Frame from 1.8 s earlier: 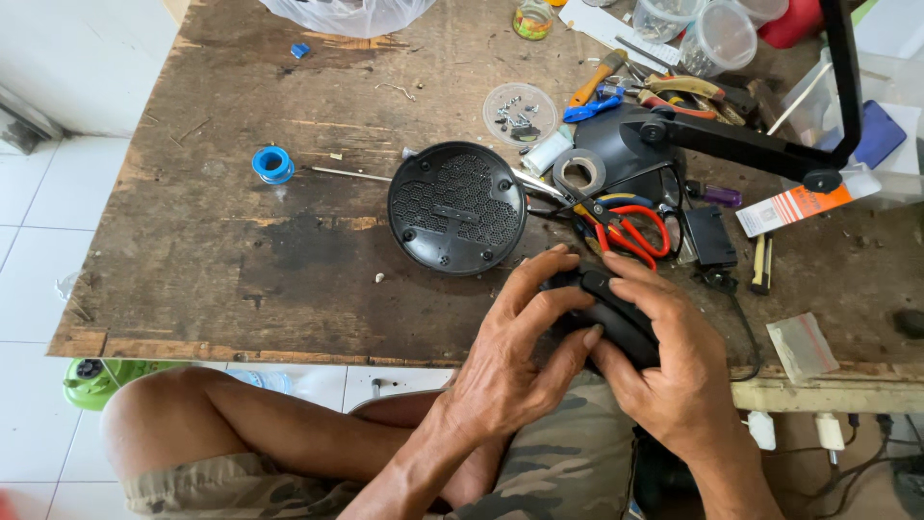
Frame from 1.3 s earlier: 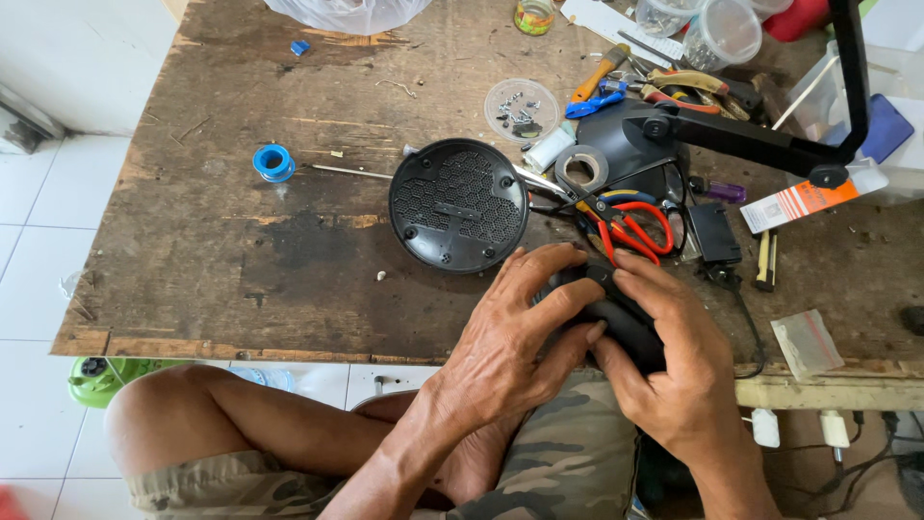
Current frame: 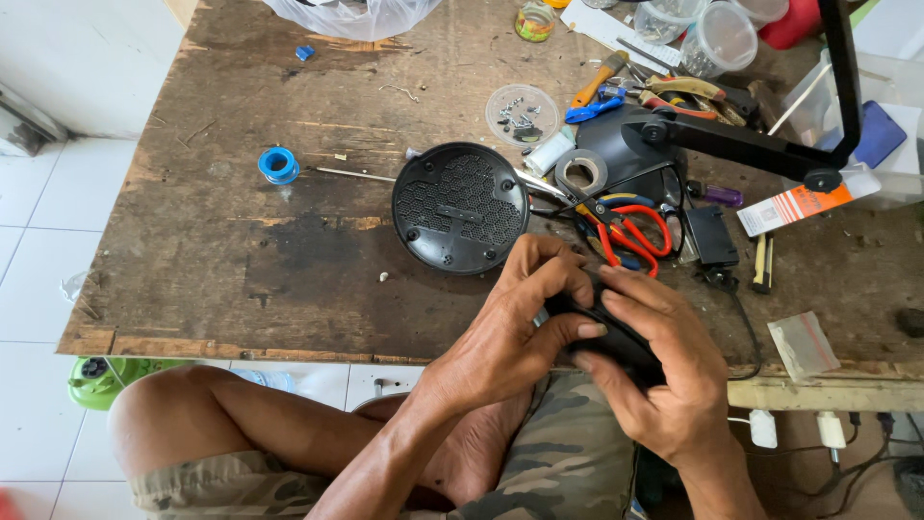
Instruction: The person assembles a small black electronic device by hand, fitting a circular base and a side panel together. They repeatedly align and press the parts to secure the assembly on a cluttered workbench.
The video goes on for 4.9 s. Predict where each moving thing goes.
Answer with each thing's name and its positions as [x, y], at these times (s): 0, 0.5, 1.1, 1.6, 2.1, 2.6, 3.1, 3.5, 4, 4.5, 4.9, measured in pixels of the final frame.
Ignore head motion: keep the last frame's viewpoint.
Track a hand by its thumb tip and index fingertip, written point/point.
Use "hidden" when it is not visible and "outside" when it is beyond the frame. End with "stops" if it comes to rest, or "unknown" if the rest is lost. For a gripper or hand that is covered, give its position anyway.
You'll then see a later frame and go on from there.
black round speaker body: [606, 329] [615, 329] [617, 332] [628, 342] [604, 336] [597, 326] [598, 323] [584, 336] [580, 340] [575, 344] [559, 341]
left hand: [596, 323]/[584, 304] [614, 348]/[598, 288] [629, 371]/[615, 282] [634, 398]/[603, 292] [617, 386]/[587, 277] [613, 362]/[601, 358] [601, 350]/[597, 330] [583, 337]/[556, 272] [564, 341]/[558, 285] [556, 346]/[565, 291] [538, 323]/[563, 288]
right hand: [580, 353]/[606, 298] [641, 328]/[631, 304] [626, 330]/[621, 312] [640, 340]/[635, 328] [629, 337]/[631, 327] [643, 327]/[644, 315] [652, 328]/[650, 318] [625, 341]/[622, 331] [607, 347]/[607, 337] [598, 354]/[597, 344] [548, 383]/[585, 337]

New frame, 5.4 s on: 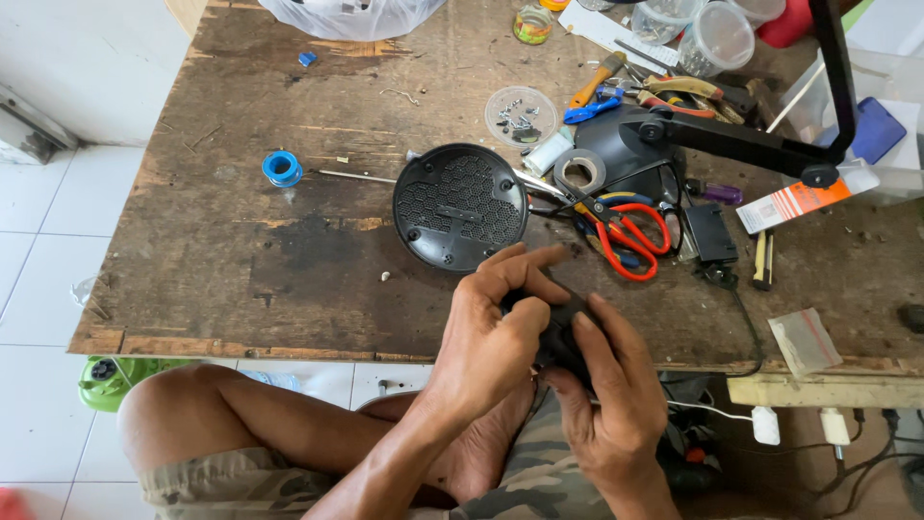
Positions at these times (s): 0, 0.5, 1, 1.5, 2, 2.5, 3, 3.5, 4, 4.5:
black round speaker body: [557, 329] [558, 339] [563, 329] [569, 323] [573, 322] [564, 312] [559, 311] [556, 317] [566, 320] [582, 317]
left hand: [530, 317]/[564, 309] [554, 359]/[577, 297] [555, 344]/[569, 283] [577, 376]/[572, 273] [566, 335]/[579, 275] [547, 305]/[562, 260] [538, 275]/[552, 260] [550, 338]/[576, 267] [568, 333]/[580, 280] [573, 317]/[594, 268]
right hand: [556, 378]/[581, 322] [549, 372]/[588, 316] [603, 356]/[594, 317] [584, 330]/[602, 316] [610, 345]/[612, 314] [577, 336]/[593, 303] [560, 326]/[573, 303] [548, 353]/[580, 278] [563, 348]/[583, 280] [607, 329]/[614, 298]

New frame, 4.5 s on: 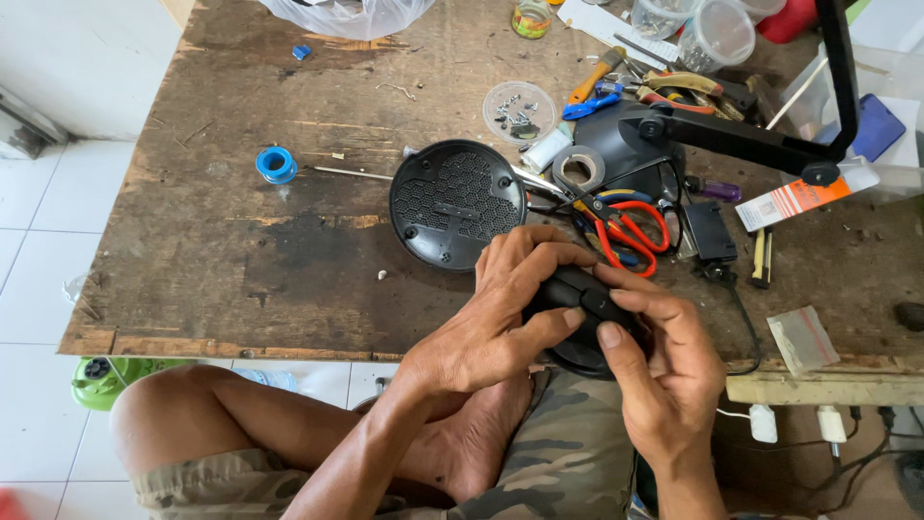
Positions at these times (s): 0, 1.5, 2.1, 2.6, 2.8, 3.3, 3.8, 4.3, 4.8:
black round speaker body: [583, 318] [595, 319] [592, 315] [595, 316] [593, 316] [590, 318] [589, 320] [586, 320] [561, 312]
left hand: [574, 318]/[595, 268] [608, 362]/[612, 264] [591, 336]/[611, 344] [601, 346]/[620, 354] [595, 341]/[612, 355] [597, 346]/[611, 358] [588, 345]/[595, 349] [575, 356]/[632, 331] [538, 332]/[549, 280]
right hand: [608, 330]/[616, 299] [636, 320]/[628, 308] [642, 321]/[639, 311] [649, 324]/[646, 317] [642, 324]/[640, 322] [638, 329]/[637, 325] [628, 326]/[637, 323] [642, 342]/[639, 329] [612, 371]/[625, 313]

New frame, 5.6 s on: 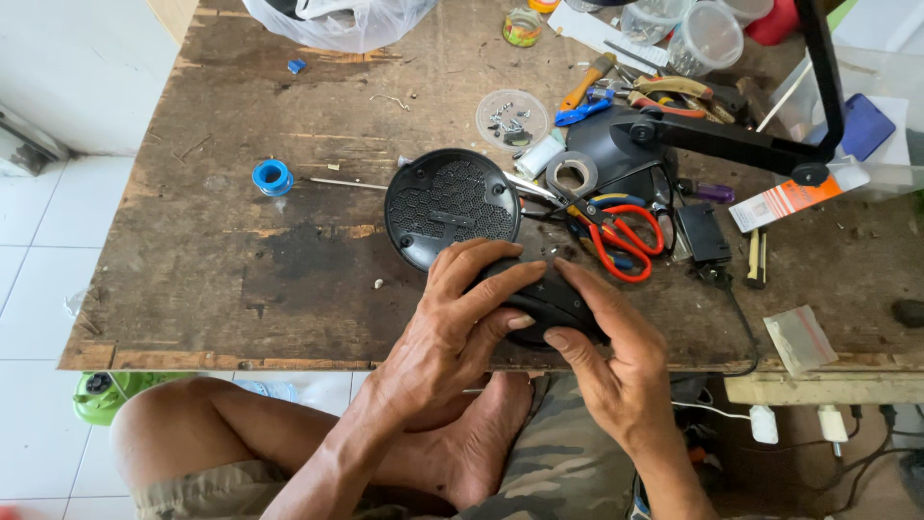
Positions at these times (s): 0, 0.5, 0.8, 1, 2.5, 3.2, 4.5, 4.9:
black round speaker body: [534, 300] [508, 288] [502, 292] [504, 298] [448, 286] [430, 292] [396, 258] [394, 247]
black round grille cover: [452, 212] [454, 209] [454, 210] [455, 211] [491, 225] stops
left hand: [516, 314]/[537, 270] [471, 280]/[483, 245] [458, 285]/[476, 253] [534, 320]/[530, 262] [454, 302]/[457, 279] [440, 292]/[445, 270] [419, 273]/[427, 255] [403, 260]/[415, 234]
right hand: [553, 331]/[564, 268] [549, 338]/[565, 265] [555, 321]/[546, 259] [563, 323]/[548, 266] [504, 316]/[508, 294] [477, 303]/[469, 264] [452, 284]/[437, 276] [428, 275]/[436, 221]

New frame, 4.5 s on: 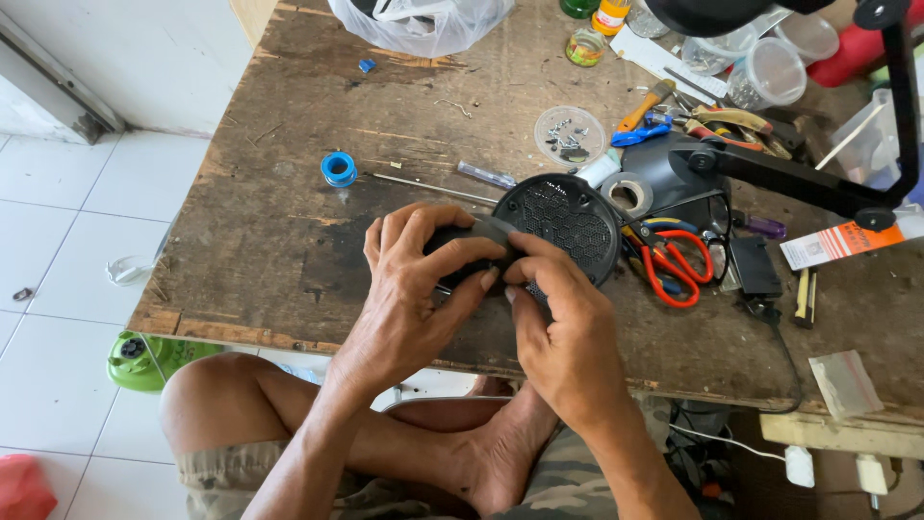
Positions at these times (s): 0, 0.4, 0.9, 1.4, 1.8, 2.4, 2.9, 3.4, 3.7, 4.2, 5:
black round speaker body: [471, 257] [470, 247] [468, 246] [495, 298] [518, 297] [523, 318] [529, 323] [530, 299] [533, 302] [511, 306] [489, 305]
left hand: [492, 274]/[501, 258] [478, 260]/[493, 236] [473, 250]/[472, 204] [501, 302]/[509, 260] [516, 278]/[528, 246] [528, 281]/[549, 274] [543, 297]/[566, 274] [538, 308]/[564, 262] [538, 313]/[556, 269] [499, 323]/[519, 270] [481, 314]/[511, 288]
right hand: [520, 289]/[508, 279] [499, 277]/[511, 225] [481, 289]/[504, 217] [521, 335]/[529, 273] [551, 300]/[539, 258] [537, 320]/[542, 276] [529, 356]/[564, 290] [558, 323]/[563, 278] [540, 331]/[571, 273] [532, 333]/[550, 287] [511, 339]/[528, 308]

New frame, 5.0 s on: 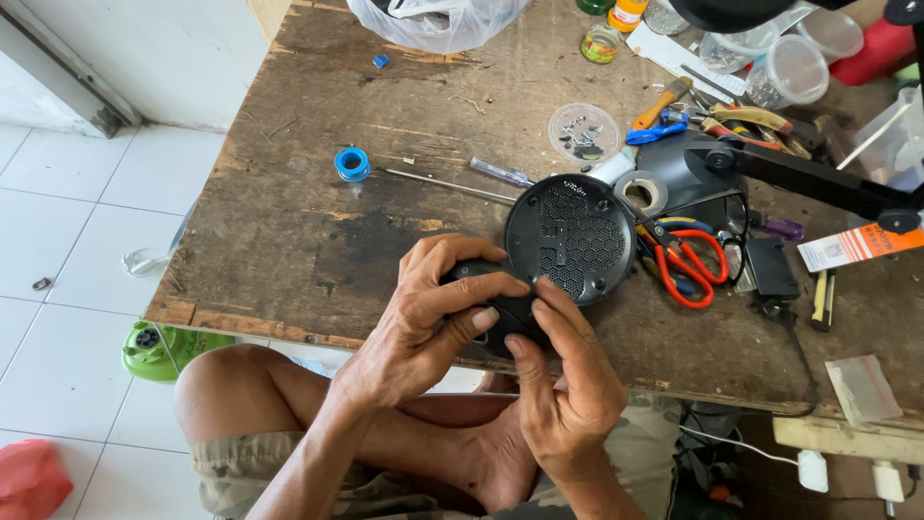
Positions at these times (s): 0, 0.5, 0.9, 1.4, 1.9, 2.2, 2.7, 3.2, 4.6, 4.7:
black round speaker body: [500, 306] [502, 304] [503, 304] [498, 306] [512, 316] [513, 319] [504, 318] [508, 314] [520, 304] [520, 307]
left hand: [491, 315]/[522, 289] [503, 310]/[521, 289] [508, 313]/[530, 290] [500, 313]/[521, 294] [510, 314]/[532, 297] [517, 314]/[537, 302] [489, 311]/[515, 305] [499, 327]/[522, 276] [485, 277]/[505, 253] [488, 283]/[505, 258]
right hand: [521, 340]/[538, 309] [510, 347]/[549, 321] [512, 343]/[538, 323] [534, 338]/[545, 326] [548, 326]/[549, 309] [546, 334]/[549, 322] [511, 374]/[550, 337] [490, 359]/[534, 274] [537, 330]/[547, 280] [535, 332]/[540, 281]

